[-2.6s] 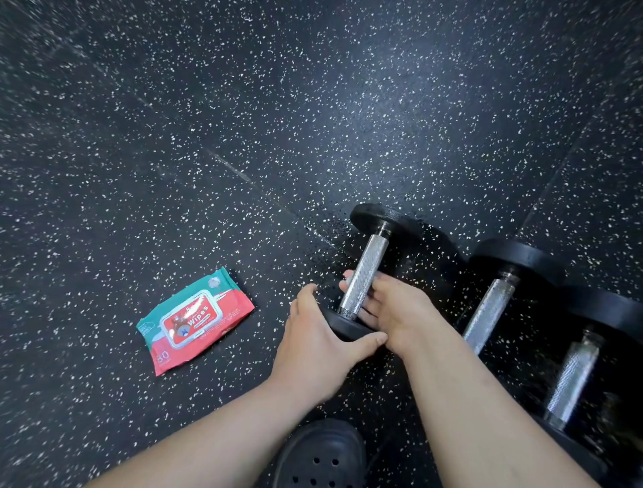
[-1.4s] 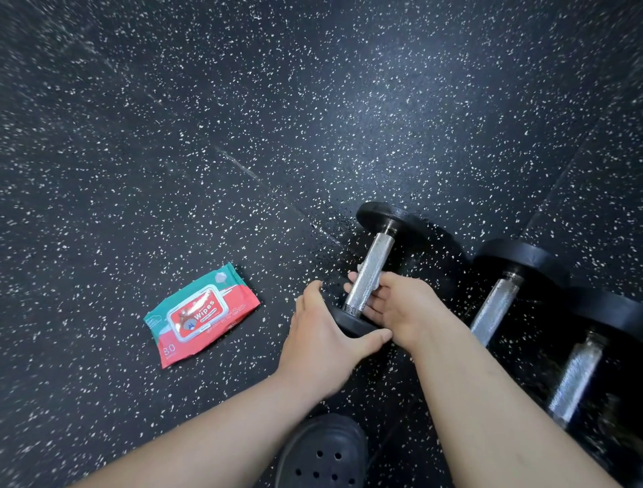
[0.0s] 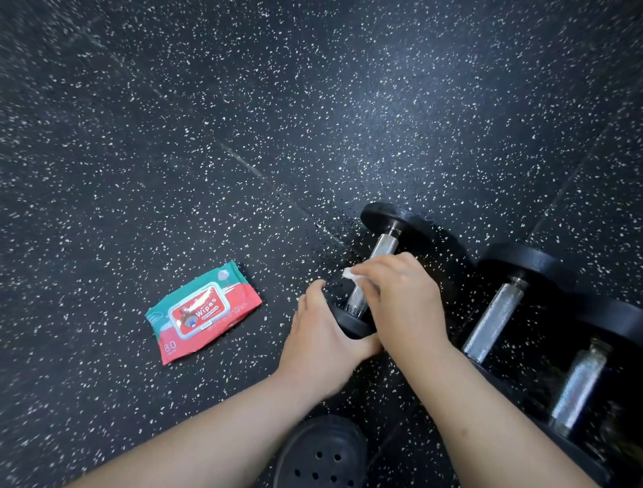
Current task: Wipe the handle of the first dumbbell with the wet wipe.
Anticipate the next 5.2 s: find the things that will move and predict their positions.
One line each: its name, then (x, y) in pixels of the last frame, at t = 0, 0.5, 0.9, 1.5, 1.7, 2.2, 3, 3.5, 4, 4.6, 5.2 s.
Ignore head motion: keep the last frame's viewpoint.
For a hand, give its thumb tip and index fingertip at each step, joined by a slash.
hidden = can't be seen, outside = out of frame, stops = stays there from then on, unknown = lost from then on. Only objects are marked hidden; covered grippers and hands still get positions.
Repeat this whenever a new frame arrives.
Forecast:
white wet wipe: (349, 274) (350, 274) (351, 276) (350, 280) (347, 282) (358, 282) (376, 285) (381, 290) (377, 287) (376, 274) (352, 278)
right hand: (362, 283)/(354, 273) (369, 282)/(361, 276) (371, 282)/(358, 278) (375, 297)/(360, 285) (372, 296)/(356, 282) (373, 292)/(362, 286) (375, 291)/(379, 274) (395, 284)/(371, 282) (381, 290)/(362, 280) (383, 270)/(384, 259) (364, 279)/(356, 272)

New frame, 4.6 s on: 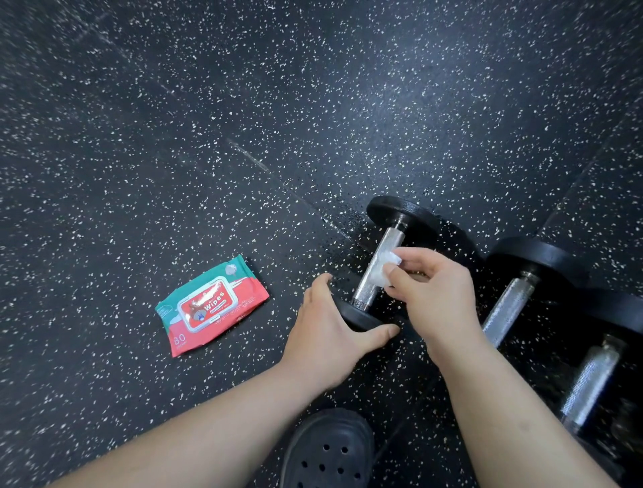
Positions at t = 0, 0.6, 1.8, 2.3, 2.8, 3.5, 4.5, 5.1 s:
white wet wipe: (384, 269) (360, 272) (353, 283) (374, 289) (386, 287) (358, 287) (354, 296) (357, 300)
right hand: (391, 265)/(392, 253) (371, 274)/(363, 267) (367, 283)/(366, 285) (372, 296)/(379, 292) (389, 294)/(376, 292) (367, 291)/(358, 285) (357, 290)/(357, 290) (373, 311)/(357, 303)

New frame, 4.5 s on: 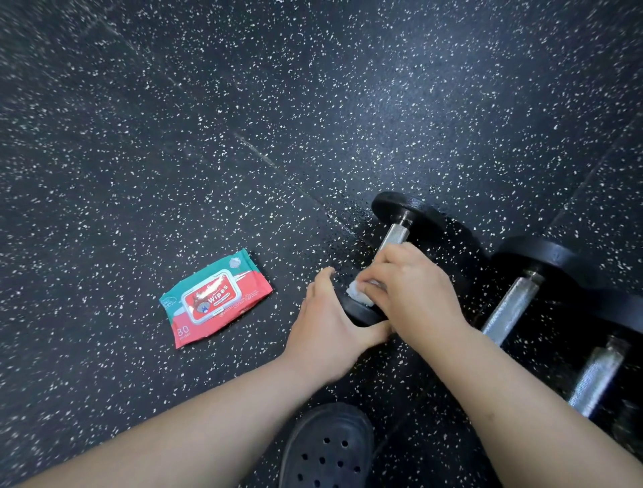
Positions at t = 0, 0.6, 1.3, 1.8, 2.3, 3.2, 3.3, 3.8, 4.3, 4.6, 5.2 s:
white wet wipe: (358, 292) (360, 296) (366, 302) (356, 295) (361, 297) (372, 302) (374, 302) (353, 293) (354, 280) (363, 284) (385, 291)
right hand: (360, 286)/(361, 286) (376, 307)/(361, 299) (374, 309)/(362, 304) (362, 296)/(364, 293) (341, 281)/(351, 283) (375, 305)/(383, 292) (376, 307)/(384, 285) (381, 308)/(367, 283) (385, 306)/(370, 275) (374, 303)/(373, 276) (396, 287)/(397, 267)

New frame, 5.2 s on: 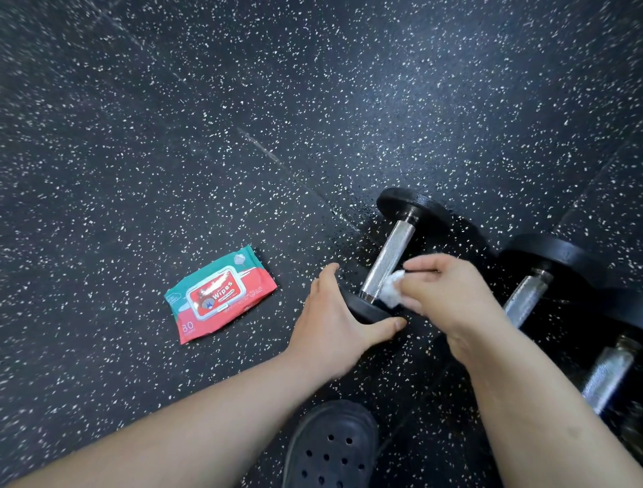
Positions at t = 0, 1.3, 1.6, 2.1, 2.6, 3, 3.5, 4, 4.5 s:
white wet wipe: (391, 289) (355, 290) (359, 293) (373, 297) (380, 300) (382, 298) (383, 298) (373, 267) (436, 276)
left hand: (407, 326)/(338, 256) (413, 328)/(340, 257) (409, 329)/(339, 257) (409, 327)/(338, 257) (408, 328)/(339, 256) (407, 327)/(338, 255) (409, 327)/(338, 255) (408, 328)/(340, 256) (426, 333)/(335, 251)
right hand: (401, 284)/(403, 264) (355, 281)/(355, 288) (370, 299)/(367, 296) (380, 301)/(381, 303) (380, 306)/(382, 306) (378, 304)/(374, 286) (384, 308)/(378, 301) (372, 270)/(371, 267) (437, 272)/(438, 279)

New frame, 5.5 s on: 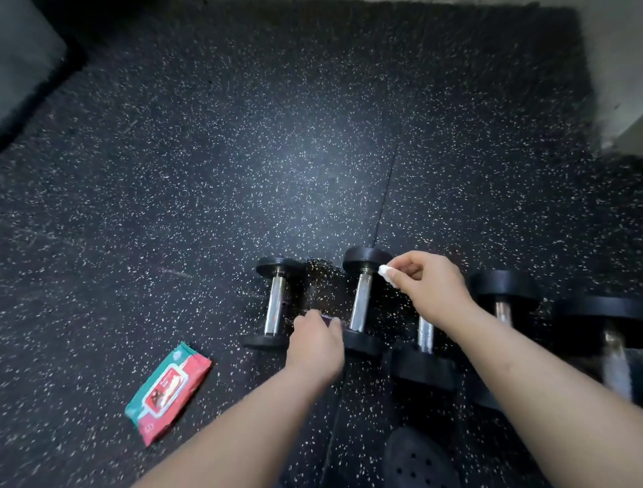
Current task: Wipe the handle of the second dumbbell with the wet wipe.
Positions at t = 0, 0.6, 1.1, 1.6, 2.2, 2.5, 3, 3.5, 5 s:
white wet wipe: (385, 272) (387, 281) (374, 271) (367, 271) (369, 272) (367, 271) (369, 272) (369, 272) (375, 274)
left hand: (336, 314)/(322, 319) (319, 323)/(326, 341) (323, 323)/(339, 330) (325, 317)/(339, 325) (326, 319)/(341, 325) (316, 336)/(328, 338) (320, 329)/(338, 332) (319, 325)/(338, 328) (319, 322)/(337, 329)
right hand: (385, 269)/(389, 273) (388, 280)/(391, 283) (378, 276)/(378, 273) (369, 291)/(368, 271) (371, 296)/(369, 270) (371, 299)/(368, 270) (370, 302)/(371, 271) (371, 303)/(370, 272) (377, 282)/(368, 272)

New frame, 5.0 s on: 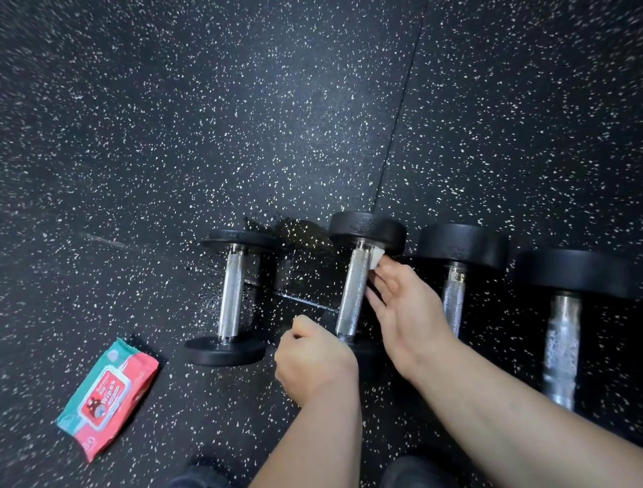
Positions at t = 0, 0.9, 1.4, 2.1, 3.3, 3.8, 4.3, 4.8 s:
white wet wipe: (376, 257) (376, 259) (377, 259) (359, 255) (341, 254) (345, 249) (346, 249) (353, 250)
left hand: (291, 327)/(319, 333) (298, 319)/(325, 333) (298, 319)/(325, 333) (299, 318)/(323, 322) (298, 318)/(320, 319) (299, 320)/(322, 319) (299, 321)/(321, 320) (342, 310)/(308, 282)
right hand: (379, 268)/(365, 252) (385, 268)/(369, 258) (383, 268)/(369, 258) (366, 307)/(365, 256) (360, 283)/(363, 249) (364, 280)/(366, 248) (360, 287)/(366, 247) (361, 289)/(366, 250)

